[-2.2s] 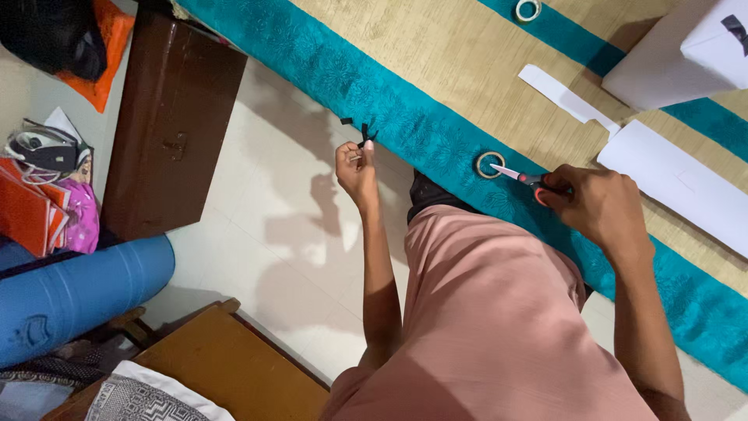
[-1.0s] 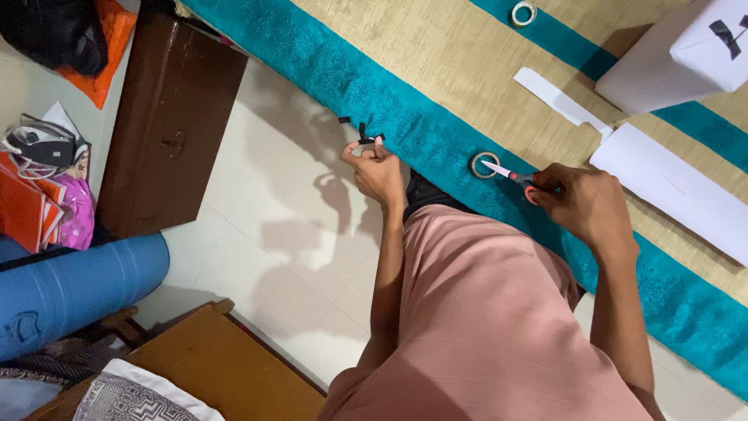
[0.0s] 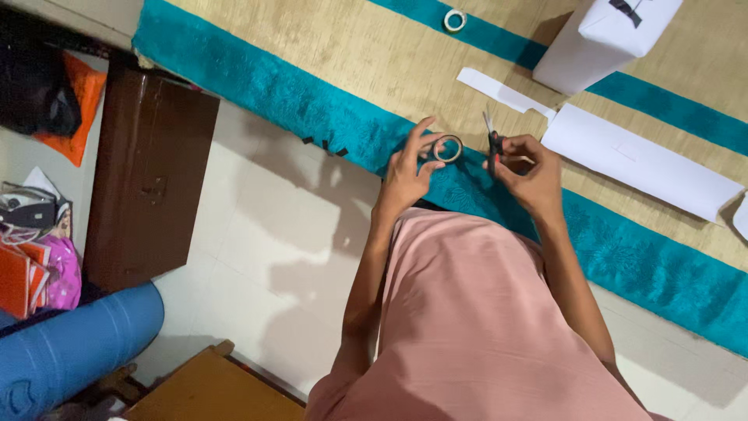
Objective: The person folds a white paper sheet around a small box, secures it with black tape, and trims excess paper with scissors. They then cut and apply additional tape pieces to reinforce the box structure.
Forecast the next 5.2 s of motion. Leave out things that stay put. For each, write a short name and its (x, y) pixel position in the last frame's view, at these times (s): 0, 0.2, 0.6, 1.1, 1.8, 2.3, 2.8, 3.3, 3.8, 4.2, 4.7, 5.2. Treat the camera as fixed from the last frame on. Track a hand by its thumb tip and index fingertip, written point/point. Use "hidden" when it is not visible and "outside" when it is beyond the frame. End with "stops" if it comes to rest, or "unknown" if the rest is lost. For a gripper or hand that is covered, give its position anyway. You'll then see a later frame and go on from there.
black tape roll: (446, 149) (448, 140) (437, 129) (448, 127) (476, 145) (481, 143) (476, 153) (478, 155) (469, 166) (463, 169) (475, 174) (230, 215)
red and black scissors: (493, 143) (476, 134) (469, 159) (484, 150) hidden hidden hidden (482, 151) stops
left hand: (442, 162)/(433, 116) (438, 152)/(435, 119) (429, 142)/(441, 129) (434, 138)/(446, 136) (465, 153)/(462, 124) (464, 148)/(462, 127) (463, 154)/(456, 142) (460, 156)/(459, 141) (456, 151)/(454, 146) (446, 160)/(442, 156) (446, 167)/(451, 163) (463, 211)/(477, 197)
right hand: (490, 163)/(500, 149) (479, 155)/(488, 148) (488, 176)/(489, 166) (495, 159)/(498, 154) (481, 136)/(477, 121) (498, 138)/(487, 132) (493, 146)/(489, 132) (495, 147)/(488, 132) (483, 156)/(480, 140) (478, 159)/(472, 144) (480, 161)/(474, 148) (464, 179)/(464, 175)

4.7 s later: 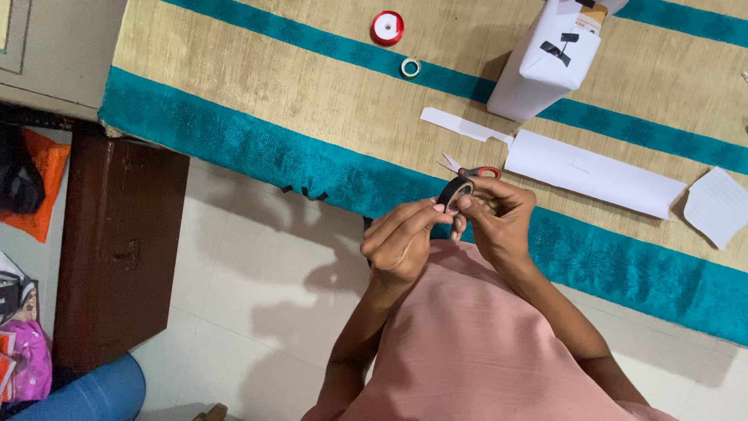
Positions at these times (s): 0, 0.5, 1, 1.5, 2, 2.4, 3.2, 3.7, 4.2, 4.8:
black tape roll: (456, 194) (218, 255) (218, 255) (218, 255) (218, 255) (264, 247) (185, 293) (170, 390) outside outside
left hand: (433, 207)/(437, 205) (450, 236)/(462, 222) (353, 254)/(356, 254) (294, 276)/(272, 266) (314, 273)/(292, 262) (325, 251)/(301, 240) (279, 270)/(265, 275) (331, 253)/(270, 252) (581, 256)/(569, 204) (634, 235)/(647, 193)
right hand: (463, 197)/(455, 184) (449, 210)/(448, 207) (377, 244)/(378, 242) (288, 304)/(256, 280) (248, 244)/(213, 225) (282, 243)/(260, 225) (229, 243)/(210, 232) (330, 262)/(318, 248) (587, 274)/(566, 251) (662, 259)/(630, 240)

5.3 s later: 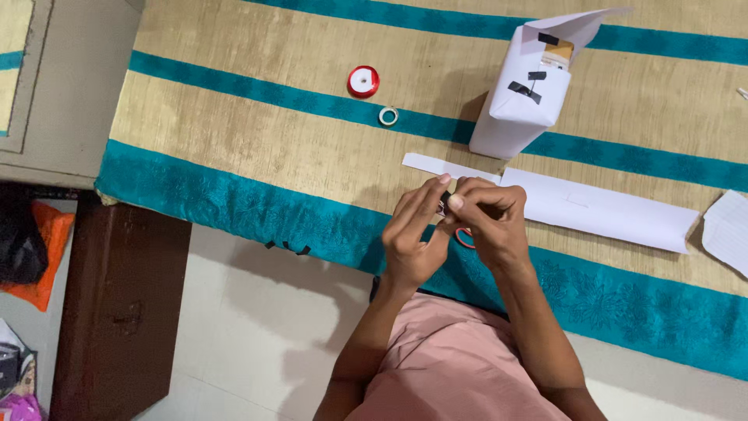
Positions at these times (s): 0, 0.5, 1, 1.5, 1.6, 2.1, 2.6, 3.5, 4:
black tape roll: (448, 203) (464, 227) (444, 249) (443, 257) (444, 260) (425, 264) (429, 267) (429, 257) (402, 241)
left hand: (454, 210)/(440, 174) (443, 226)/(447, 203) (434, 253)/(437, 240) (428, 253)/(440, 248) (427, 255)/(441, 251) (426, 252)/(426, 253) (429, 258)/(431, 258) (436, 264)/(425, 234) (398, 222)/(405, 201)
right hand: (454, 205)/(446, 210) (472, 212)/(462, 202) (452, 236)/(453, 221) (454, 259)/(463, 235) (454, 260)/(465, 238) (439, 247)/(441, 241) (447, 257)/(448, 245) (450, 246)/(453, 234) (429, 252)/(421, 233)

